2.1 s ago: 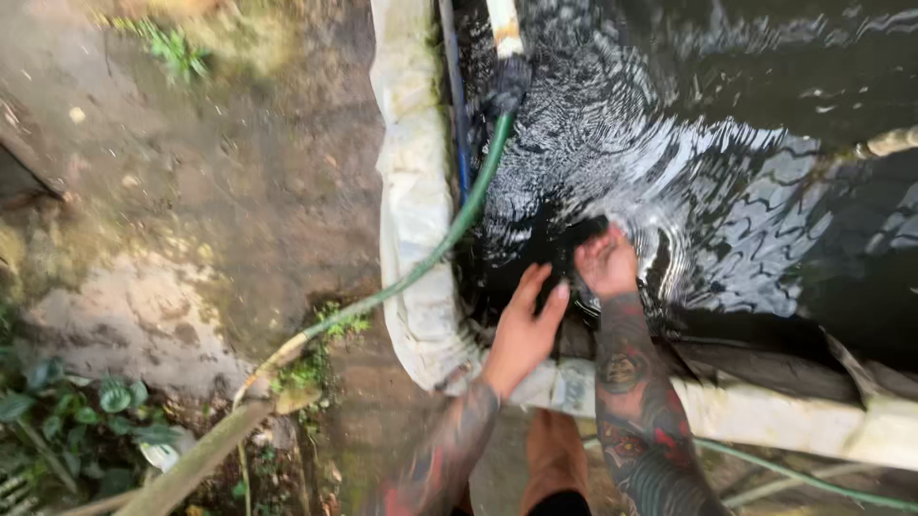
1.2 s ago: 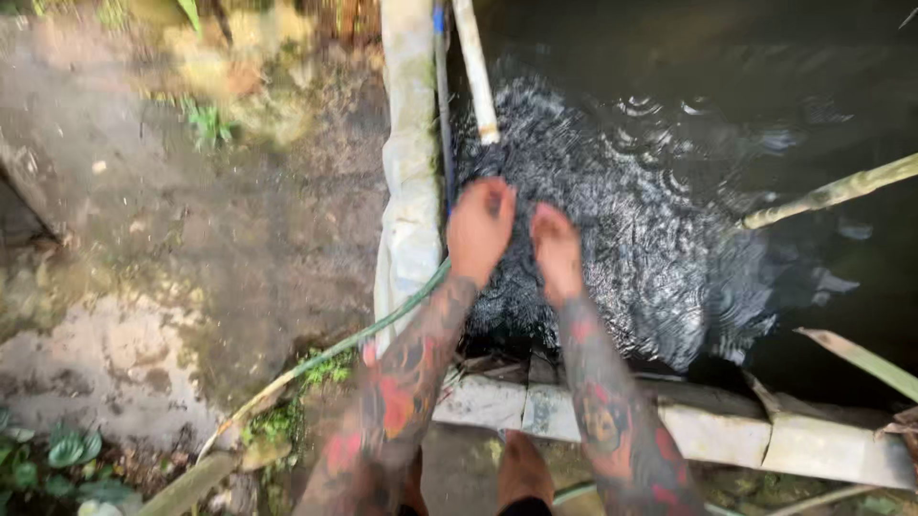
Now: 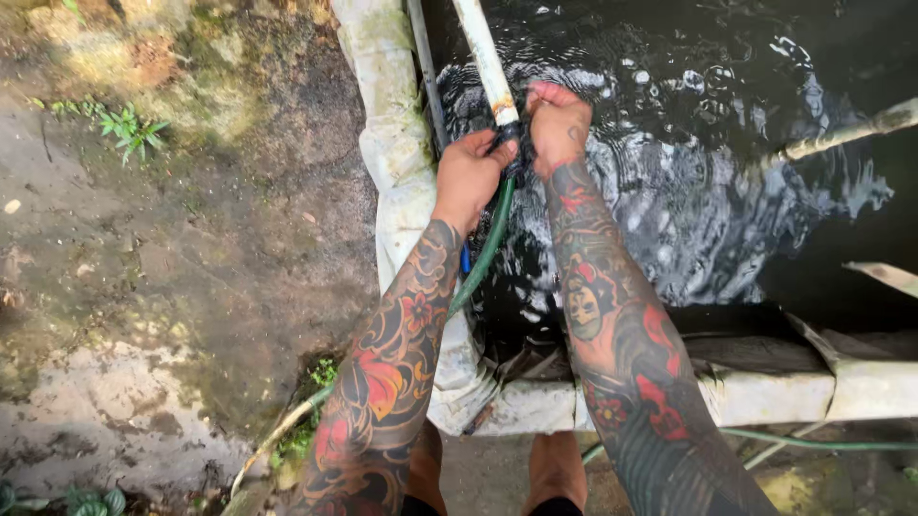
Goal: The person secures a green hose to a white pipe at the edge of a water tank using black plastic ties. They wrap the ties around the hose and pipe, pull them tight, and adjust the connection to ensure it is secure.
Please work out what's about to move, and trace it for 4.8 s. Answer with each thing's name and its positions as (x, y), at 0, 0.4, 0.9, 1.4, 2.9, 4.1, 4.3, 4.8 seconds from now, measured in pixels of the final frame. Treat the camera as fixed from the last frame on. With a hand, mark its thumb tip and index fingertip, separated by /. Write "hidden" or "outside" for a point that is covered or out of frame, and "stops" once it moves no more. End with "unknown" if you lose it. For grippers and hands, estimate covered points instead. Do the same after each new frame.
green garden hose: (489, 251) (491, 249) (487, 265) (485, 270) (491, 249) (478, 269) stops
long black plastic strip: (509, 138) (516, 134) (508, 147) (505, 147) (506, 115) (527, 127) (533, 128) (518, 118)
left hand: (520, 137)/(503, 127) (526, 141)/(500, 128) (499, 163)/(492, 134) (474, 115)/(487, 87) (495, 134)/(497, 95) (482, 114)/(490, 101) (473, 112)/(474, 105) (471, 135)/(471, 105)
right hand: (527, 74)/(523, 63) (530, 64)/(521, 49) (523, 82)/(512, 91) (493, 113)/(473, 116) (502, 97)/(482, 69) (565, 139)/(570, 144) (613, 142)/(607, 141) (566, 148)/(562, 143)

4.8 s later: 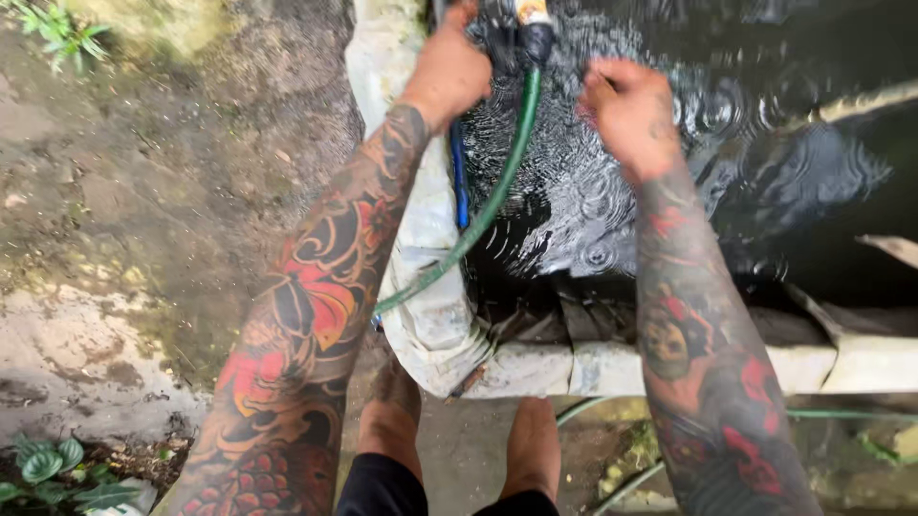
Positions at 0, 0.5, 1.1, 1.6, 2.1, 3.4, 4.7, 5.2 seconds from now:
green garden hose: (482, 221) (482, 221) (482, 221) (520, 197) (537, 158) (384, 280) (384, 280) (492, 179)
long black plastic strip: (536, 43) (527, 31) (576, 34) (617, 58) (637, 67) (591, 2) outside outside
left hand: (479, 60)/(481, 23) (510, 68)/(513, 75) (535, 60)/(525, 34) (587, 26)/(595, 46) (559, 16)/(571, 17) (530, 68)/(544, 82) outside (512, 45)/(512, 37)
right hand: (591, 82)/(586, 76) (542, 41)/(534, 2) (561, 53)/(573, 30) (603, 48)/(609, 29) (683, 38)/(669, 33) outside outside (501, 2)/outside

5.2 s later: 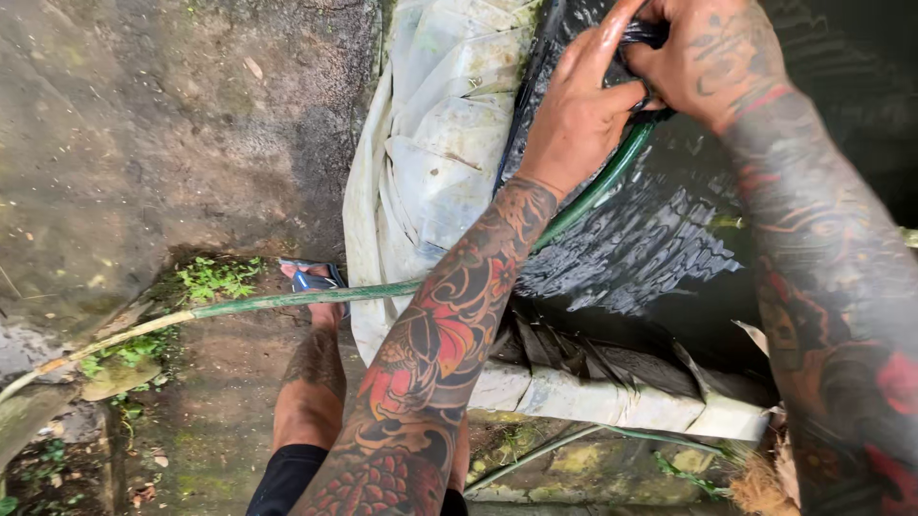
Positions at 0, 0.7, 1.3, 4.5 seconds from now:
green garden hose: (571, 215) (575, 217) (569, 223) (551, 238)
long black plastic strip: (640, 40) (666, 93) (669, 91) (657, 98)
left hand: (633, 93)/(639, 88) (647, 67)/(642, 48) (661, 92)/(671, 68) unknown
right hand: (633, 45)/(645, 20) (661, 112)/(678, 88) (711, 96)/(692, 85) (643, 203)/(626, 232)

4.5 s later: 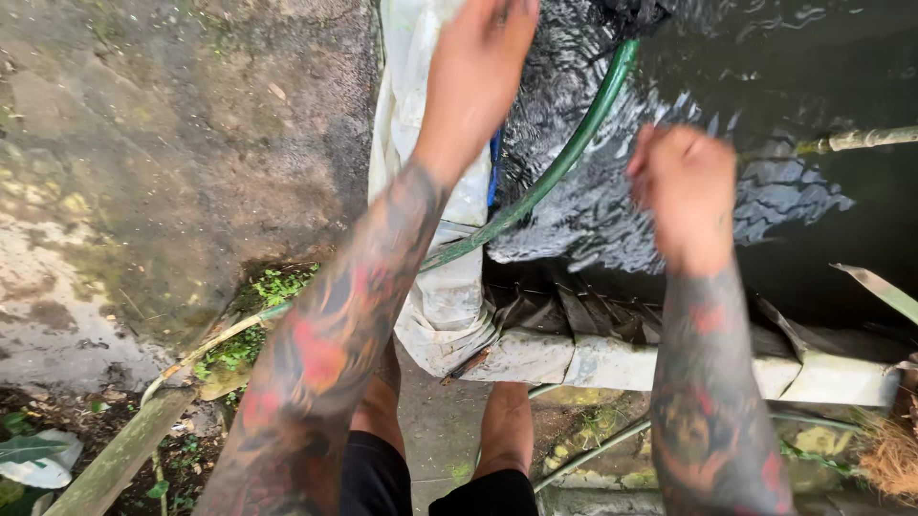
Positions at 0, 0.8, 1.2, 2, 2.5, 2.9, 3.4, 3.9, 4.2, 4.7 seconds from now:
green garden hose: (545, 186) (545, 186) (522, 196) (524, 198) (525, 231) (568, 175) (597, 185) (618, 224) (520, 262) (534, 196)
long black plastic strip: (631, 14) (631, 14) (629, 18) (619, 37) (595, 113) (594, 135) (659, 142) (772, 120) (774, 191) (683, 144)
small black plastic scrap: hidden (338, 214) (354, 170) stops
right hand: (650, 135)/(635, 171) (560, 203)/(600, 154) (599, 46)/(590, 43) (583, 98)/(629, 31) (608, 111)/(611, 90) (661, 126)/(661, 123) (688, 118)/(693, 113) (913, 66)/(895, 59) (866, 108)/(863, 96) (705, 103)/(748, 56)

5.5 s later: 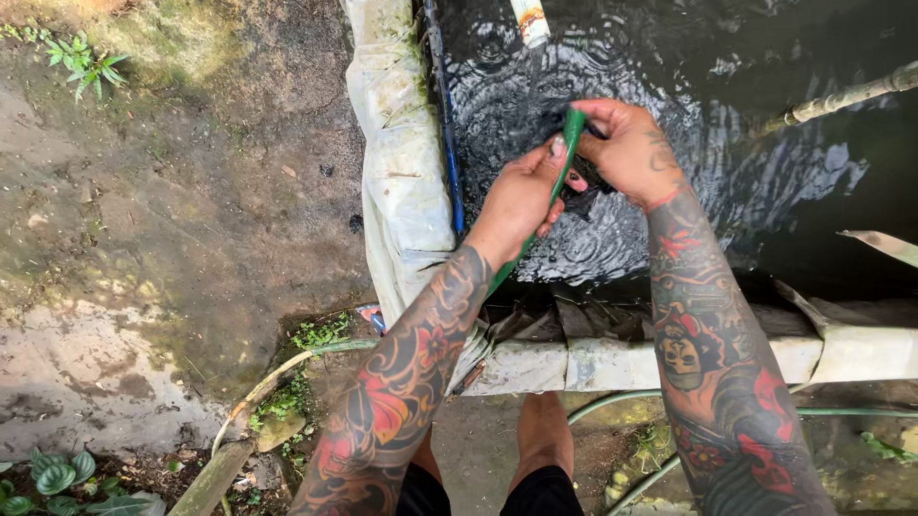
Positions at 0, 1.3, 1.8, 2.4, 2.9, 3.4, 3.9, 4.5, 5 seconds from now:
green garden hose: (506, 269) (550, 220) (547, 224) (405, 345) (545, 225) (477, 322) (472, 335) (380, 359) (395, 354)
long black plastic strip: (581, 179) (609, 174) (589, 180) (629, 177) (618, 174) (652, 178) (587, 166) (572, 156) (626, 165)
left hand: (560, 150)/(572, 147) (558, 147)/(563, 164) (570, 163)/(562, 130) (586, 162)/(561, 145) (563, 157)/(566, 135) (604, 207)/(600, 165) (595, 194)/(582, 199) (556, 175)/(564, 177) (567, 181)/(549, 155)
right hand: (574, 140)/(569, 109) (618, 143)/(611, 127) (597, 159)/(585, 138) (642, 203)/(624, 162) (640, 181)/(636, 162) (622, 121)/(615, 94) (504, 125)/(491, 95) (591, 155)/(577, 134) (658, 179)/(676, 175)

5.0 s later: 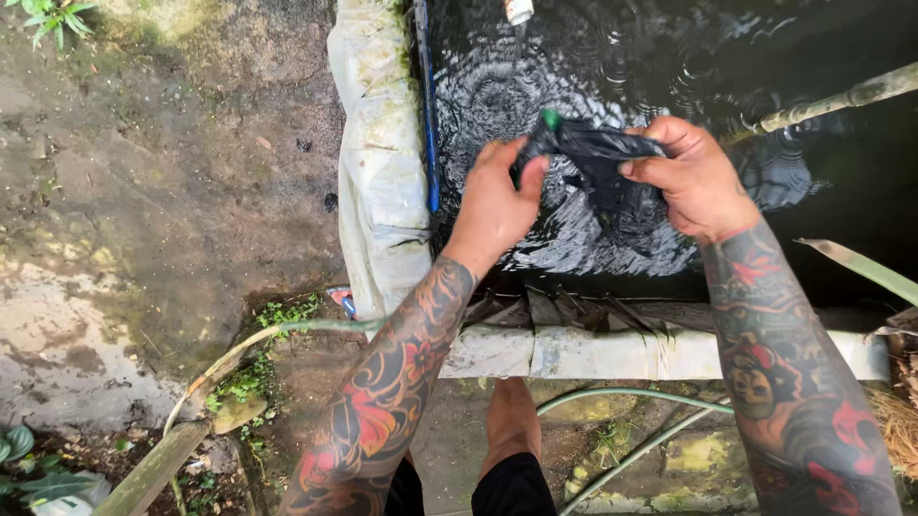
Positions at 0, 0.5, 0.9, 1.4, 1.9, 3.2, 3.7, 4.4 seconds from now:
green garden hose: (359, 325) (436, 284) (435, 283) (432, 270) (432, 262) (450, 234) (383, 296) (424, 266)
long black plastic strip: (600, 151) (594, 253) (527, 128) (545, 141) (508, 137) (563, 142) (554, 142) (542, 129)
left hand: (542, 161)/(525, 135) (562, 195)/(553, 163) (560, 185)/(538, 153) (546, 179)/(541, 144) (540, 176)/(522, 125) (517, 153)/(517, 114) (552, 182)/(548, 162) (567, 171)/(551, 142)
right hand: (630, 168)/(647, 164) (546, 191)/(550, 173) (447, 120)/(459, 108) (447, 128)/(452, 114) (557, 142)/(553, 132) (593, 174)/(583, 147) (520, 97)/(548, 96) (491, 94)/(530, 118)

